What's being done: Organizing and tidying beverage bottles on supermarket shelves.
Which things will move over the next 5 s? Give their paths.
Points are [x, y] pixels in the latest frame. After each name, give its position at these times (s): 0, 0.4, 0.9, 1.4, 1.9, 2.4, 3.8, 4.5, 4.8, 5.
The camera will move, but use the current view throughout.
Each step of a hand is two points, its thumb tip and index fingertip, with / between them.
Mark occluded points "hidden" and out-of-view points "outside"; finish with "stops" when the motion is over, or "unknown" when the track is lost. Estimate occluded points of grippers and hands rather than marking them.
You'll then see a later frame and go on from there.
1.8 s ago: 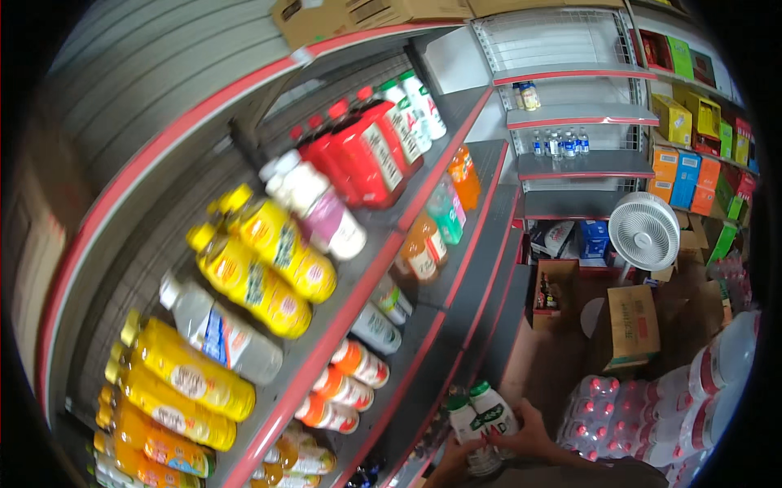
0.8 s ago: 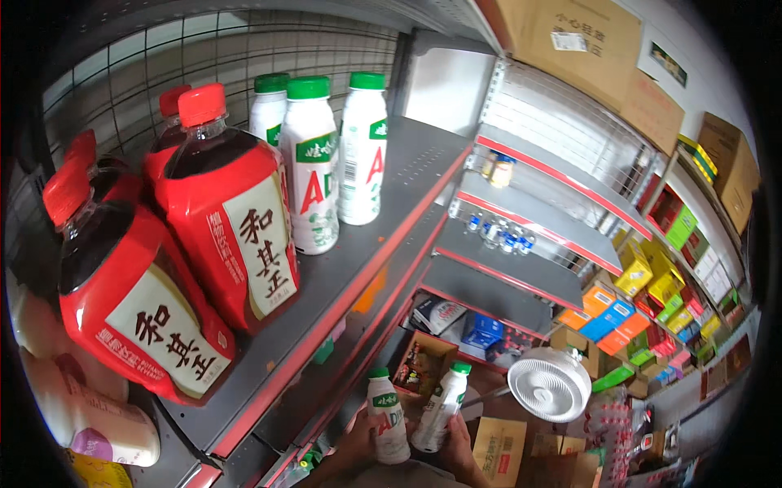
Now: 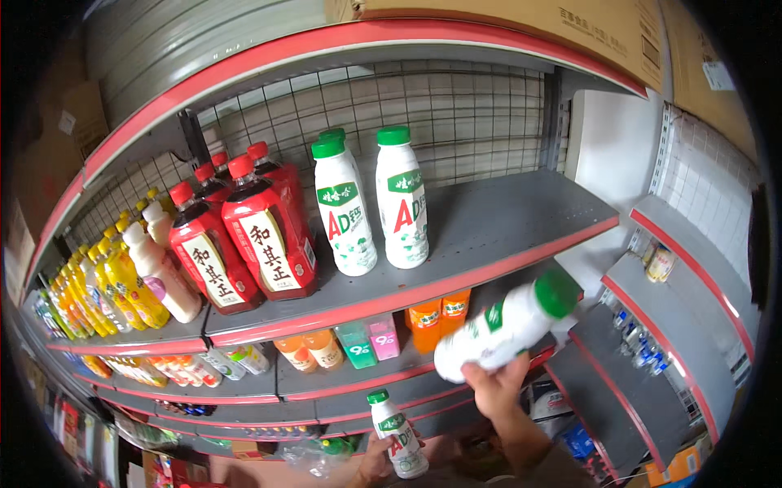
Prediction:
white AD milk bottle with green cap: [503, 329] [434, 207] [405, 204] [392, 195] [392, 193] [375, 196] stops
white AD milk bottle with green cap: [397, 436] [381, 443] [366, 434] [369, 444] [373, 452] [369, 456] [380, 414] [429, 209] [425, 206] [419, 199]
left hand: [391, 441]/[405, 421] [372, 443]/[380, 430] [377, 410]/[384, 401] unknown
right hand: [458, 367]/[484, 321] [406, 250]/[436, 202] [387, 238]/[426, 196] [373, 228]/[420, 193] [390, 242]/[420, 187] [412, 387]/[439, 360] [384, 438]/[398, 410] [419, 248]/[443, 214] [407, 250]/[444, 214] [401, 242]/[441, 208]

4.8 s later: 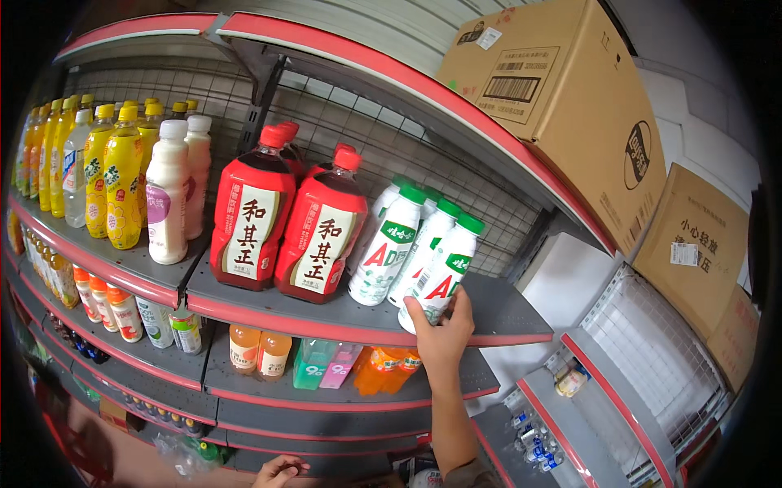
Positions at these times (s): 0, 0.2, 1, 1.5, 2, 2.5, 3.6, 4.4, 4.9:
white AD milk bottle with green cap: [441, 274] [434, 266] [428, 259] [422, 257] [424, 258] [424, 258] hidden hidden hidden
left hand: [294, 467]/[303, 466] [300, 467]/[308, 466] [294, 479]/[297, 471] [295, 487]/[297, 477] outside/[277, 478] outside [156, 487]/[138, 480] unknown
right hand: [407, 301]/[445, 286] [402, 292]/[440, 280] [407, 295]/[435, 269] [397, 292]/[428, 266] [433, 319]/[456, 306] outside/[308, 474] [156, 447]/[140, 421] [69, 407]/[63, 395] [50, 366]/[50, 352]

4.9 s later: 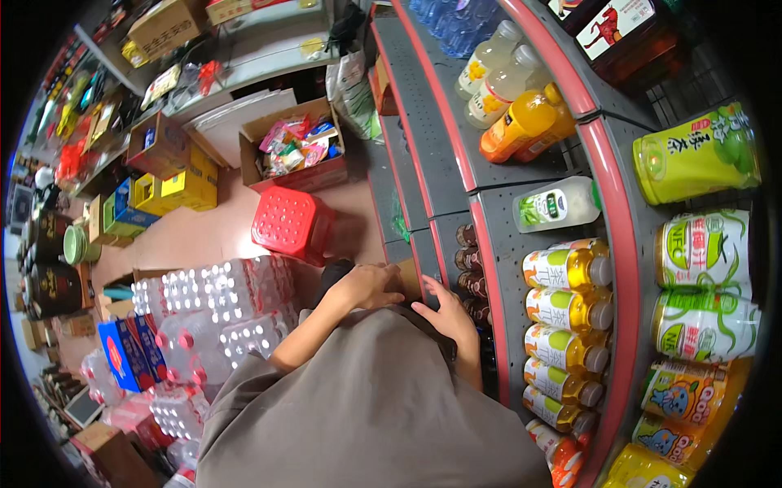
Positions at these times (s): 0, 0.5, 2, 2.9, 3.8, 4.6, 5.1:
brown coffee bottle with orange cap: [467, 235] [467, 235] [467, 235] [467, 235] [467, 235] [467, 235] [483, 235]
brown coffee bottle with orange cap: [469, 259] [469, 259] [469, 259] [469, 259] [469, 259] [469, 259] [486, 263]
left hand: [400, 298]/[392, 268] [404, 242]/[420, 224] [329, 222]/[332, 215] [324, 193]/[327, 194] [318, 225]/[332, 216] [469, 260]/[497, 228] [478, 255]/[497, 236]
right hand: [413, 307]/[425, 277] [413, 255]/[442, 237] [295, 310]/[292, 312] [272, 263]/[271, 265] [283, 267]/[283, 270] [459, 274]/[477, 289] [487, 264]/[504, 288]

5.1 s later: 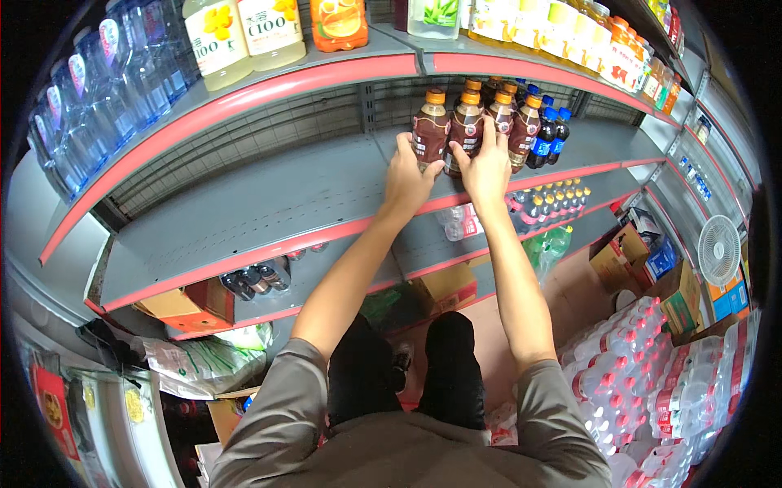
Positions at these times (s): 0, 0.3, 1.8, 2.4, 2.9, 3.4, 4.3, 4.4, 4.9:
brown coffee bottle with orange cap: [430, 132] [404, 148] [279, 176] [284, 169] [272, 161] [261, 160] [252, 157] stops
brown coffee bottle with orange cap: [464, 132] [439, 142] [322, 167] [327, 157] [311, 149] [298, 148] [284, 144] stops
left hand: [441, 164]/[414, 140] [416, 180]/[389, 152] [301, 214]/[277, 191] [303, 205]/[284, 180] [285, 189]/[271, 170] [273, 184]/[262, 169] [372, 241]/[363, 216] [397, 241]/[390, 214] [487, 187]/[469, 160]
right hand: [455, 147]/[487, 116] [429, 156]/[460, 121] [325, 218]/[345, 168] [328, 202]/[344, 167] [312, 185]/[326, 161] [298, 184]/[316, 158] [458, 210]/[468, 198] [477, 209]/[489, 197] [510, 173]/[531, 165]

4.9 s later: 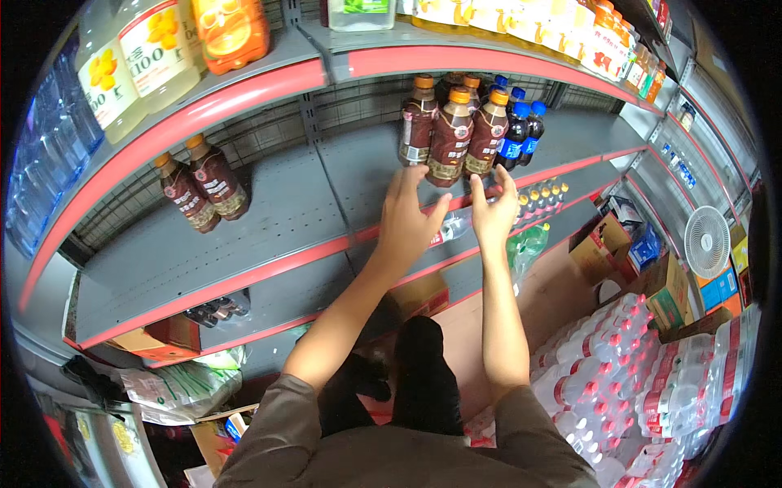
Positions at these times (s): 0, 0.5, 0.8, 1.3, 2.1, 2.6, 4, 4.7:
brown coffee bottle with orange cap: [450, 138] [448, 139] [412, 164] [242, 215] [194, 222] [191, 212] [183, 217] [183, 217]
brown coffee bottle with orange cap: [486, 134] [485, 138] [457, 160] [288, 204] [223, 210] [222, 196] [216, 200] [216, 200]
left hand: [446, 199]/[424, 169] [455, 173]/[425, 149] [422, 206]/[394, 177] [280, 249]/[246, 221] [224, 253]/[196, 232] [221, 243]/[189, 221] [280, 260]/[257, 247] [439, 162]/[396, 127]
right hand: [474, 179]/[499, 168] [461, 175]/[491, 158] [440, 208]/[472, 182] [300, 253]/[332, 208] [249, 260]/[267, 218] [242, 243]/[262, 203] [360, 237]/[375, 218] [445, 157]/[477, 131]

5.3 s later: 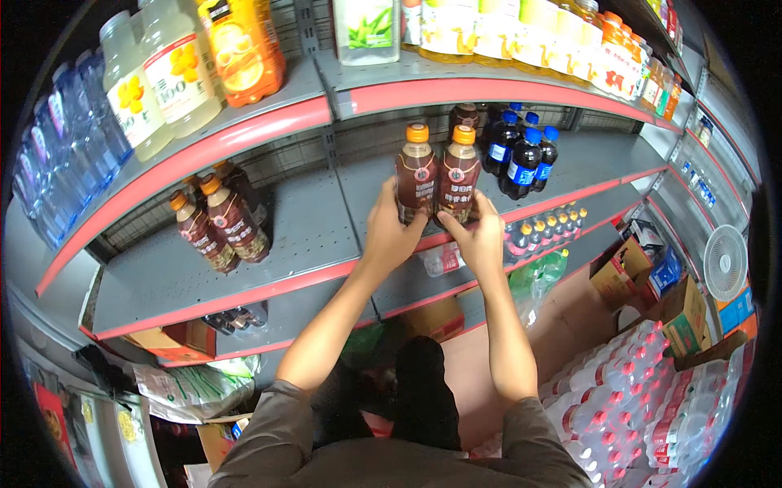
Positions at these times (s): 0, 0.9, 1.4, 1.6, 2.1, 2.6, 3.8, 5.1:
brown coffee bottle with orange cap: [415, 173] [282, 221] [283, 219] [282, 220] [279, 217] [274, 213] [282, 206] [279, 201]
brown coffee bottle with orange cap: [458, 174] [323, 211] [326, 209] [323, 211] [318, 209] [321, 204] hidden hidden
left hand: [424, 208]/[402, 179] [317, 247]/[273, 231] [317, 253]/[275, 241] [311, 253]/[274, 242] [309, 249]/[272, 238] [303, 245]/[265, 234] [309, 242]/[277, 234] [260, 256]/[198, 241]
right hand: [441, 216]/[465, 191] [330, 254]/[351, 216] [332, 256]/[355, 223] [329, 257]/[352, 225] [344, 255]/[349, 221] [342, 246]/[354, 214] [324, 211]/[315, 196] [387, 197]/[407, 180]

